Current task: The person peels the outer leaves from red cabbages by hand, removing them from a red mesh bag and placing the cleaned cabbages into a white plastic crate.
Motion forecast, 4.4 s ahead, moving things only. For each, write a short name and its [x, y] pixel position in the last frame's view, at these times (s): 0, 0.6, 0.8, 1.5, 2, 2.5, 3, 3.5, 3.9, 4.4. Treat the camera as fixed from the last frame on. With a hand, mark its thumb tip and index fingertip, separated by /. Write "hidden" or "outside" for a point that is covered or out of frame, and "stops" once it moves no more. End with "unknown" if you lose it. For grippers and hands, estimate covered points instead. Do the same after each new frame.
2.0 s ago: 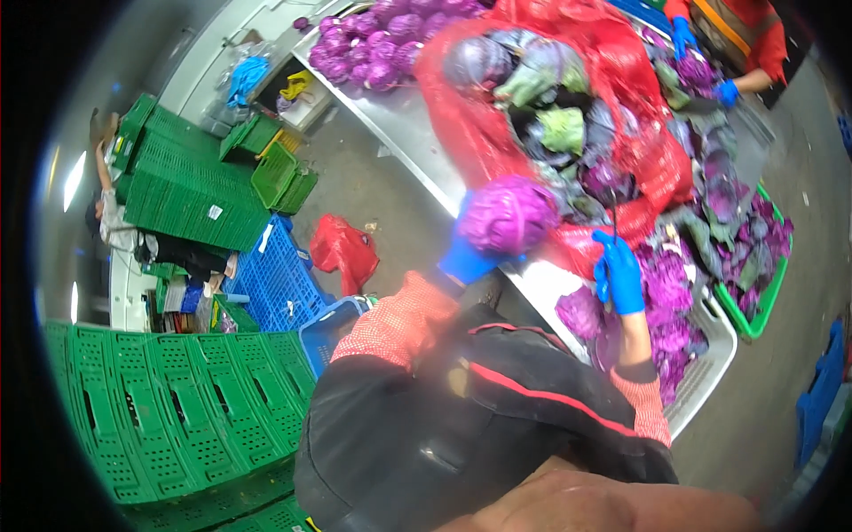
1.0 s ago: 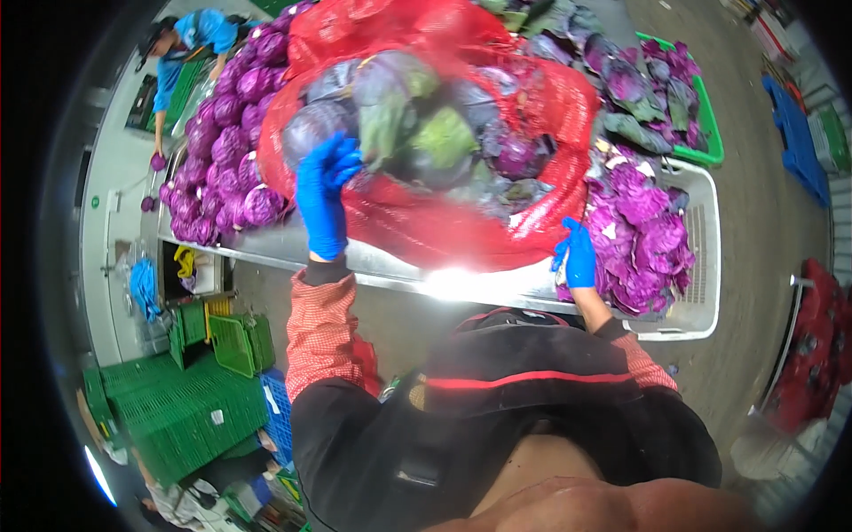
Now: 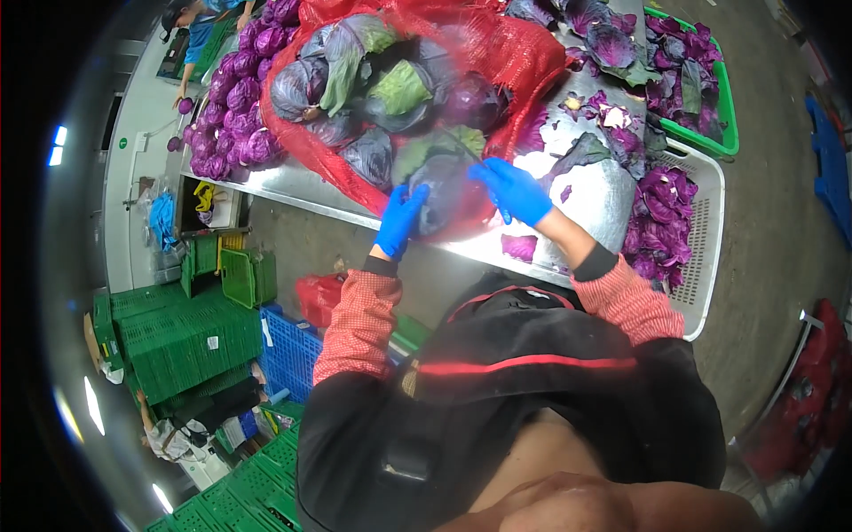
red cabbage with outer leaves: [445, 186] [525, 173] [560, 185] [572, 165] [581, 162] [561, 181] [539, 198] [552, 199] [537, 197] [545, 197]
small knife: hidden [556, 246] [614, 204] [594, 159] hidden hidden hidden hidden hidden [597, 192]
left hand: [422, 189]/[420, 190] [515, 196]/[514, 143] [554, 201]/[541, 152] [585, 190]/[574, 133] [600, 171]/[580, 135] [564, 204]/[562, 150] [535, 211]/[532, 148] [564, 229]/[556, 168] [550, 211]/[532, 165] [553, 210]/[548, 161]
right hand: [483, 184]/[479, 175] [561, 204]/[548, 214] [599, 225]/[594, 225] [589, 186]/[592, 183] [593, 181]/[607, 164] [634, 214]/[642, 207] [563, 214]/[574, 181] [610, 210]/[618, 206] [575, 191]/[593, 179] [584, 202]/[600, 187]

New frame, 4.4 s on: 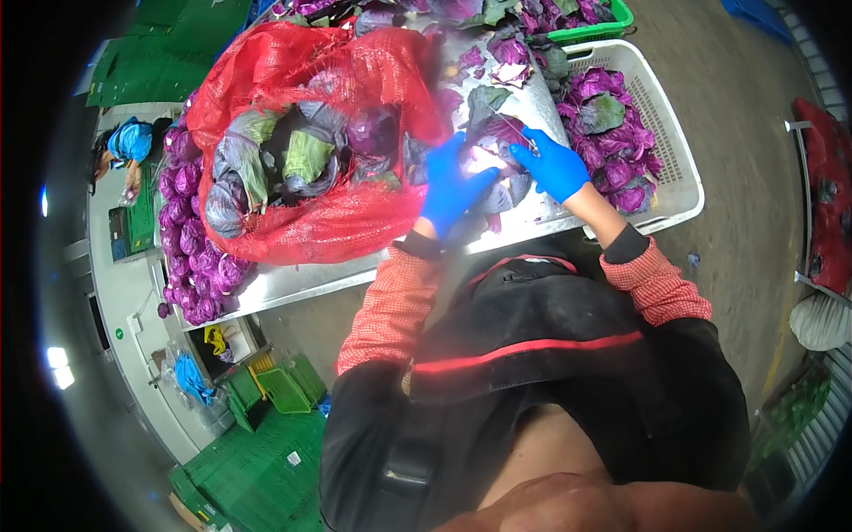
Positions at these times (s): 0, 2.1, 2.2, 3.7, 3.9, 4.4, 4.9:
small knife: [519, 136] [491, 134] [499, 136] hidden hidden hidden hidden
left hand: [493, 176]/[463, 138] [489, 190]/[455, 149] [486, 192]/[455, 150] [495, 159]/[457, 133] [496, 165]/[460, 135] [478, 182]/[449, 146] [478, 175]/[451, 142]
right hand: [512, 152]/[521, 130] [501, 149]/[500, 145] [507, 148]/[505, 141] [534, 142]/[537, 140] [501, 138]/[511, 124] [489, 146]/[496, 119] [488, 162]/[479, 140]

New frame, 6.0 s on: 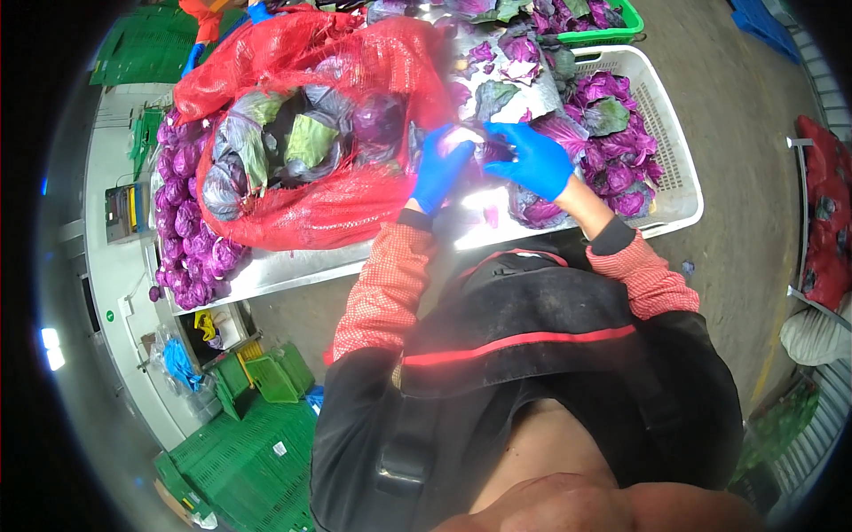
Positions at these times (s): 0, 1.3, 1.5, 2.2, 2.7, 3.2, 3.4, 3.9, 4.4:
small knife: hidden [542, 132] [512, 101] [508, 86] [496, 143] [501, 141] [488, 129] [480, 117] [472, 106]
left hand: [467, 145]/[451, 127] [431, 137]/[458, 127] [436, 136]/[454, 114] [424, 144]/[442, 123] [467, 152]/[456, 123] [479, 165]/[447, 128] [481, 154]/[454, 120] [476, 157]/[447, 119] [466, 183]/[432, 134]
right hand: [496, 159]/[500, 139] [535, 138]/[539, 130] [504, 118]/[510, 109] [514, 121]/[517, 108] [498, 154]/[498, 150] [515, 151]/[515, 142] [514, 152]/[511, 143] [492, 121]/[498, 111] [473, 130]/[481, 118]

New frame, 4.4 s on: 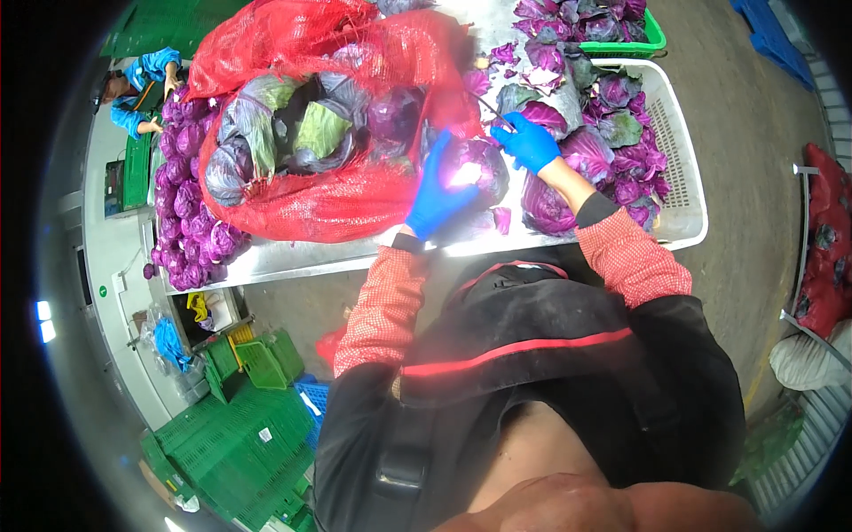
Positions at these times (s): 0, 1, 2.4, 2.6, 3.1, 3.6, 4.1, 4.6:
red cabbage with outer leaves: [473, 172] [470, 170] [459, 179] [462, 180] [450, 175] [495, 187] [498, 175] [488, 162]
small knife: [490, 110] [490, 140] [485, 128] [482, 124] [497, 128] [513, 133] [537, 157] [518, 151]
left hand: [479, 189]/[448, 136] [476, 179]/[449, 137] [475, 191]/[436, 155] [477, 193]/[438, 156] [451, 180]/[423, 150] [503, 196]/[479, 146] [508, 184]/[484, 138] [482, 167]/[474, 141]
right hand: [490, 135]/[497, 123] [494, 171]/[499, 146] [476, 156]/[487, 145] [479, 156]/[483, 132] [469, 170]/[475, 132] [511, 155]/[517, 135] [542, 168]/[542, 157] [513, 169]/[523, 144]

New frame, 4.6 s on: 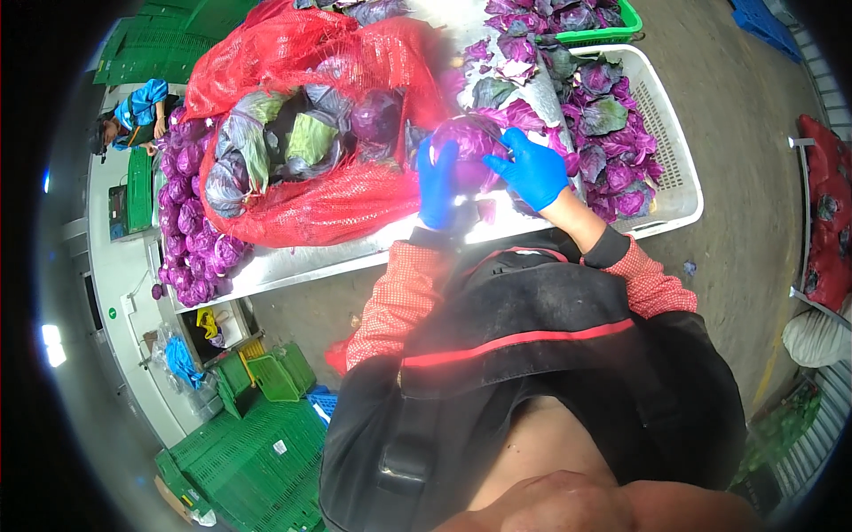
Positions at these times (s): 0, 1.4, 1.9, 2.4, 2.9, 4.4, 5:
small knife: [495, 138] [501, 141] [520, 139] [538, 137] [496, 135] [491, 102] [480, 121]
left hand: [462, 158]/[454, 134] [450, 143]/[488, 137] [442, 138]/[483, 130] [456, 146]/[472, 133] [496, 171]/[449, 133] [493, 154]/[454, 109] [490, 184]/[444, 142]
right hand: [491, 157]/[499, 131] [503, 153]/[507, 140] [493, 169]/[515, 143] [521, 142]/[523, 138] [520, 164]/[512, 147] [494, 115]/[499, 92] [476, 144]/[484, 115]

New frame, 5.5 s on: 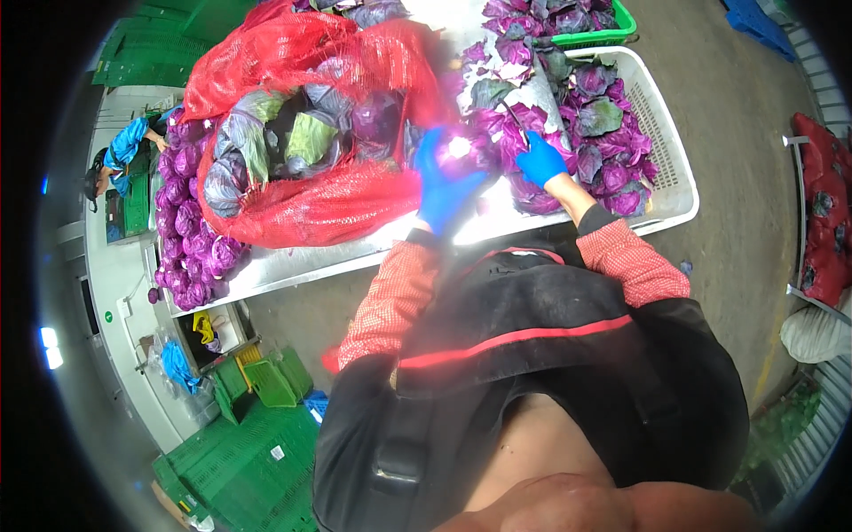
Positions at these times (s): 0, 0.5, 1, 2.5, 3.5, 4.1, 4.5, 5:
small knife: [516, 125] hidden hidden [481, 132] [482, 118] [473, 138] [487, 135] hidden
left hand: [495, 175]/[442, 128] [486, 176]/[436, 130] [472, 167]/[426, 133] [461, 161]/[422, 147] [466, 175]/[440, 134] [461, 158]/[434, 142] [474, 165]/[438, 133] [468, 167]/[455, 139]
right hand: [514, 154]/[521, 131] [479, 160]/[472, 136] [498, 151]/[506, 144] [478, 163]/[488, 157] [471, 133]/[484, 128] [476, 155]/[480, 134] [487, 149]/[494, 135] [523, 139]/[523, 129]

